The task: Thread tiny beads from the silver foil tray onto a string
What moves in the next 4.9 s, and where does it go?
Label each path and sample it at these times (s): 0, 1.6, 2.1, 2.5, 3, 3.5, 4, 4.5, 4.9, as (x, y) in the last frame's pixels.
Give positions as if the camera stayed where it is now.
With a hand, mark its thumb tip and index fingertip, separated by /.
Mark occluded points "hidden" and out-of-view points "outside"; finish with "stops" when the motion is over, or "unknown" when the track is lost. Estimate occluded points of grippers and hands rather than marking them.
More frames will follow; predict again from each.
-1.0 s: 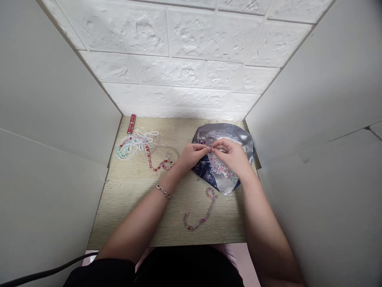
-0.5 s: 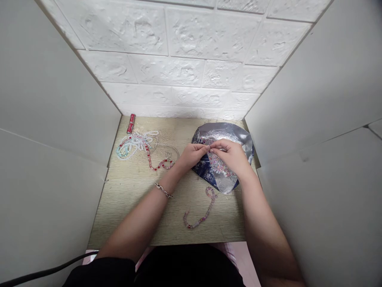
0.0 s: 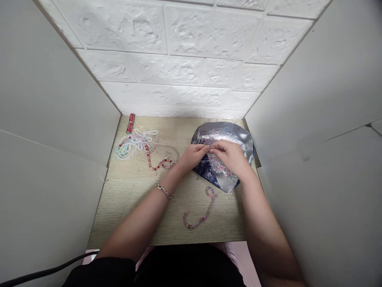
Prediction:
left hand: (211, 146)/(206, 157) (213, 149)/(209, 156) (207, 154)/(211, 152) (211, 153)/(213, 153) (213, 151)/(213, 151) (212, 148)/(209, 151) (212, 148)/(209, 151) (211, 147)/(208, 151) (213, 150)/(212, 151)
right hand: (212, 150)/(211, 153) (224, 158)/(222, 159) unknown

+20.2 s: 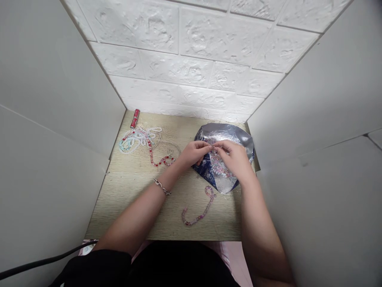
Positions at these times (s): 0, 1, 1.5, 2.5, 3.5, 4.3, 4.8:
thin clear beading string: (212, 146) (211, 147) (213, 146) (214, 147) (204, 138) (203, 138) (214, 144)
left hand: (212, 148)/(212, 151) (212, 148)/(212, 153) (213, 148)/(213, 151) (214, 149)/(215, 152) (204, 139)/(204, 143) (202, 140)/(204, 140) (212, 148)/(214, 148)
right hand: (217, 148)/(212, 147) (215, 148)/(209, 148) (216, 148)/(212, 148) (219, 148)/(212, 148) (233, 154)/(225, 152) (225, 160)/(220, 162) (222, 160)/(218, 160)

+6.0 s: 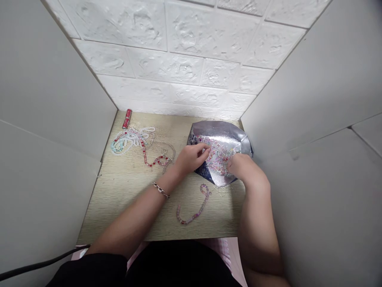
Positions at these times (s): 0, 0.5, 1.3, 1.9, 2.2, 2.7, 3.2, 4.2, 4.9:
left hand: (210, 151)/(209, 153) (209, 149)/(208, 152) (209, 148)/(210, 149) (206, 144)/(209, 145) stops
right hand: (233, 169)/(229, 172) (233, 172)/(229, 173) (214, 146)/(209, 147) (211, 144)/(210, 142) (210, 145)/(211, 141) (210, 143)/(210, 140) (209, 145)/(209, 141) stops

